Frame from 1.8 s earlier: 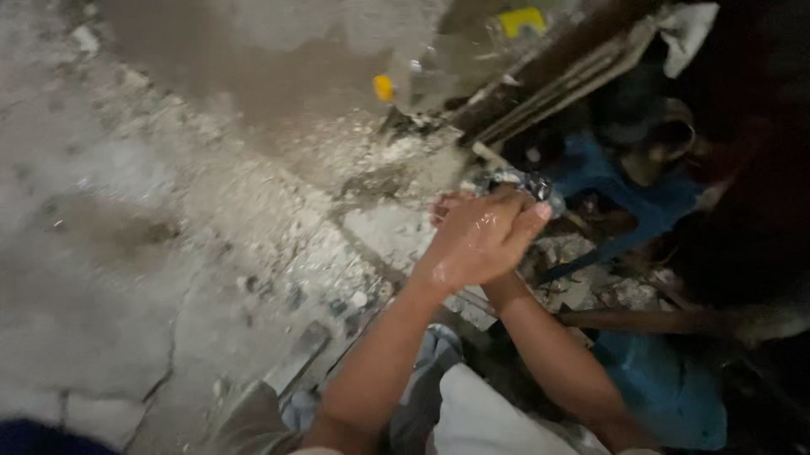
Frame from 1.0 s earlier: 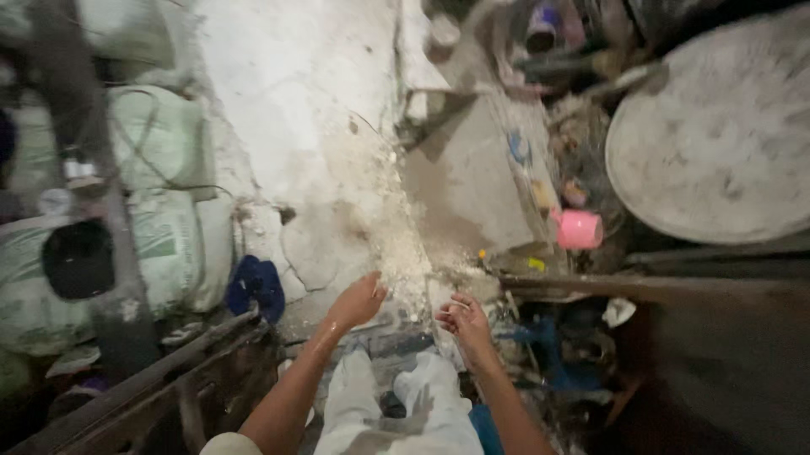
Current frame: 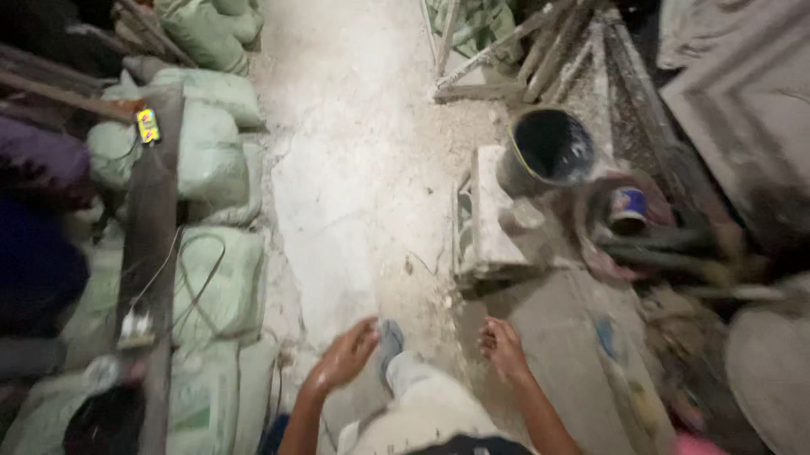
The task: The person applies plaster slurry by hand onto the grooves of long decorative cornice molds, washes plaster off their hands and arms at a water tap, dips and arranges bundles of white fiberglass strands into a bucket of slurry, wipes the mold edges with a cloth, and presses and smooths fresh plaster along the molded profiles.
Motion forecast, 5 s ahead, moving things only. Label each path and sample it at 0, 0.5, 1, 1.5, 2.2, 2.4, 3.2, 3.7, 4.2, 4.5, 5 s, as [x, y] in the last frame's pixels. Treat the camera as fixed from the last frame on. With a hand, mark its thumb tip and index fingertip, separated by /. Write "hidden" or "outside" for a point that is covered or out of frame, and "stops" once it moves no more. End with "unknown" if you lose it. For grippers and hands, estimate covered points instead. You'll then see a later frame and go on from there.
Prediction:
left hand: [378, 335]/[375, 317] [359, 198]/[363, 200] [356, 42]/[360, 49] outside outside outside outside outside outside outside outside
right hand: [488, 312]/[480, 310] [423, 184]/[420, 187] [426, 90]/[421, 100] outside outside outside outside outside outside outside outside

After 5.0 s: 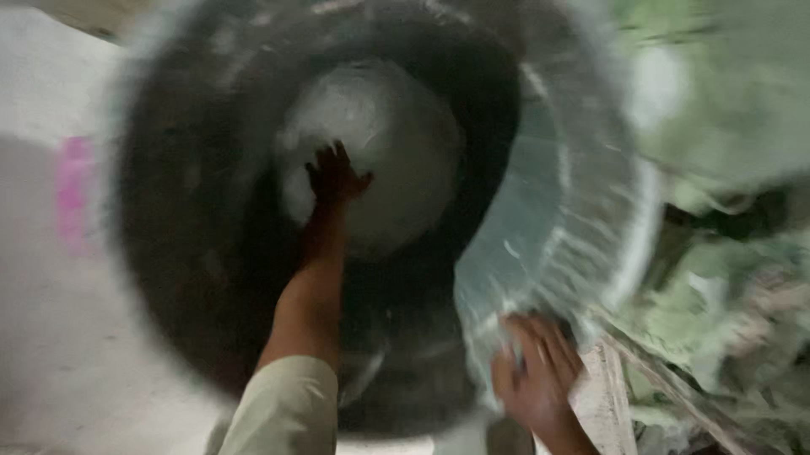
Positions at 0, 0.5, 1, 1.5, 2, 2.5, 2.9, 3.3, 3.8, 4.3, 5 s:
bundle of white fiberglass strands: [367, 152] [353, 145] [427, 169] hidden hidden hidden hidden hidden outside outside outside
left hand: [388, 169]/[335, 127] [347, 139]/[342, 138] [371, 146]/[383, 131] [451, 195]/[485, 147] [553, 289]/[548, 126] [467, 175]/[479, 126] [353, 77]/[330, 60] [718, 336]/[729, 182] outside outside outside
right hand: [504, 331]/[506, 311] [521, 378]/[519, 368] [446, 271]/[440, 241] [423, 236]/[425, 122] [545, 143]/[606, 66] unknown

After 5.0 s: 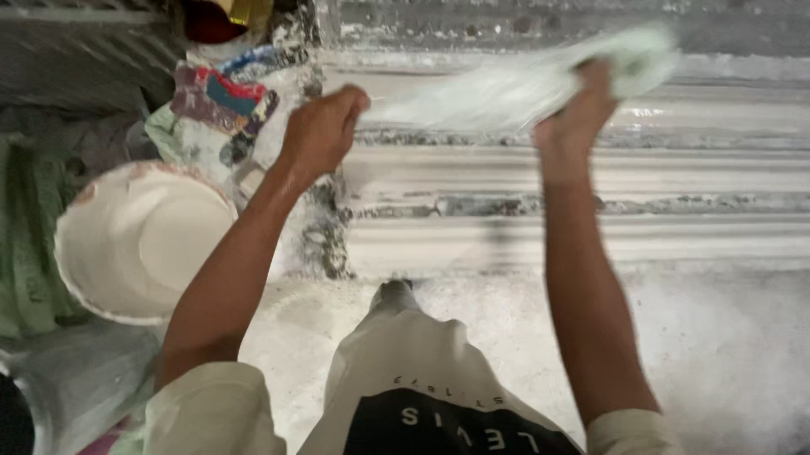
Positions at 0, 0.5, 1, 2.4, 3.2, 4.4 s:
bundle of white fiberglass strands: [532, 86] [632, 92] [621, 70] [656, 8] [603, 67] [711, 80]
left hand: [359, 113]/[363, 109] [328, 83]/[325, 50] [331, 113]/[331, 115] [369, 105]/[364, 104] [464, 102]/[454, 92] [512, 113]/[504, 102]
right hand: [603, 64]/[593, 53] [681, 72]/[669, 67] [684, 50]/[665, 43] outside [634, 41]/[637, 34] [799, 61]/[792, 50]

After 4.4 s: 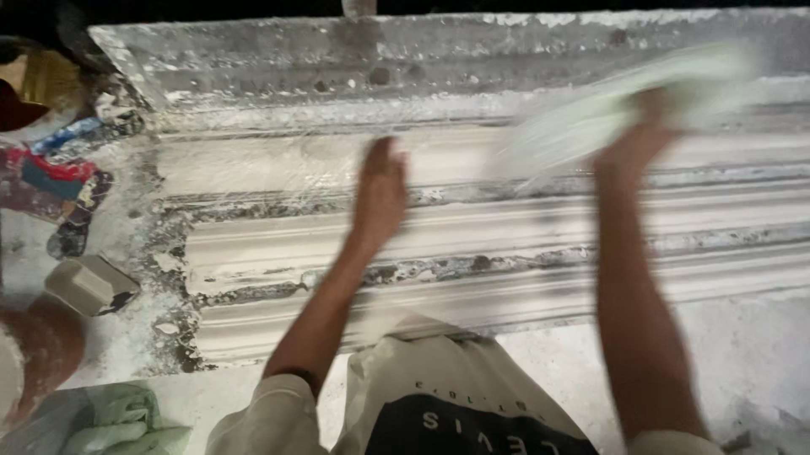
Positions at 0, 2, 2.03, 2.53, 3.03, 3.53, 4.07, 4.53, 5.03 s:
bundle of white fiberglass strands: [614, 107] [699, 97] [740, 84] [667, 109] [666, 115] [675, 122] outside outside outside
left hand: [403, 157]/[397, 142] [522, 171]/[526, 169] [509, 168]/[512, 165] [537, 177]/[542, 170] [596, 178]/[597, 172] [622, 156]/[610, 147] [606, 148]/[577, 137] [630, 143]/[622, 142] [719, 153]/[710, 151]
right hand: [694, 94]/[694, 75] [730, 89]/[749, 59] [783, 79]/[784, 47] [707, 97]/[717, 81] [695, 99]/[686, 87] [738, 87]/[725, 77] outside outside outside

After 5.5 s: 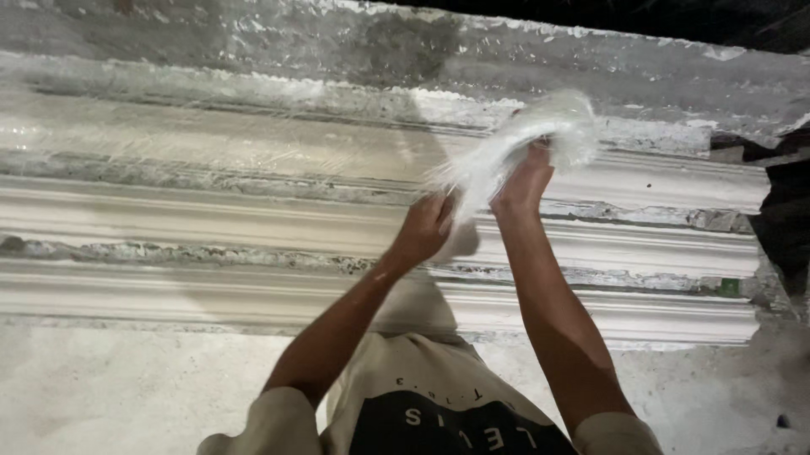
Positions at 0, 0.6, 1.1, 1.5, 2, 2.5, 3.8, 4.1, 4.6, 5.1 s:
bundle of white fiberglass strands: [519, 142] [604, 153] [754, 102] [728, 97] [636, 155] outside outside [730, 154] [777, 174] outside
left hand: [442, 188]/[446, 177] [443, 179]/[433, 155] [419, 158]/[410, 147] [488, 180]/[491, 177] [539, 200]/[544, 196] [520, 178]/[500, 151] [548, 176]/[527, 158] [619, 210]/[626, 201] [640, 197]/[638, 185] [623, 177]/[618, 156]
right hand: [579, 123]/[570, 98] [656, 133]/[668, 118] outside/[805, 71] [783, 85]/[762, 66] [680, 134]/[664, 124] outside outside [785, 147]/[745, 137] outside outside

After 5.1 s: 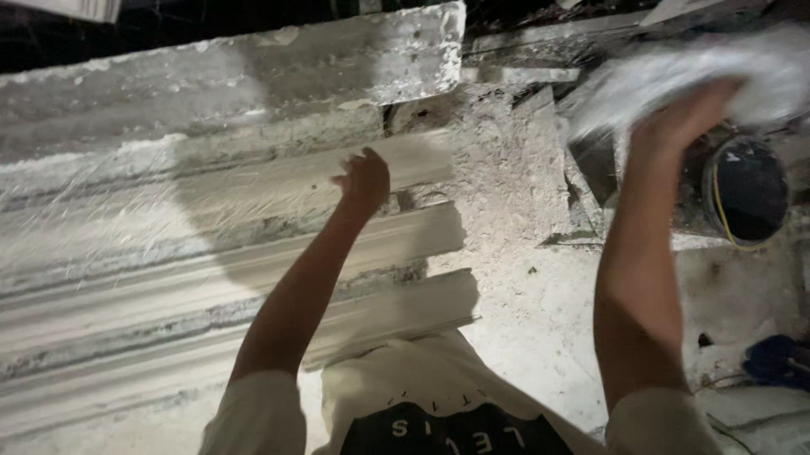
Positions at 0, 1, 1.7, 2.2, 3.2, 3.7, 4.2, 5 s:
bundle of white fiberglass strands: [683, 76] [533, 157] [684, 112] [477, 94] [154, 162] [7, 106] outside [74, 143]
left hand: [391, 161]/[380, 142] [454, 179]/[452, 171] [377, 140]/[377, 147] [374, 183]/[379, 176] [111, 231]/[127, 203] outside outside outside
right hand: [751, 67]/[735, 47] [585, 149]/[568, 131] [752, 98]/[723, 57] [491, 82]/[475, 72] [163, 136]/[133, 127] [77, 15]/[61, 5] [63, 14]/[49, 9] [55, 81]/[28, 61]

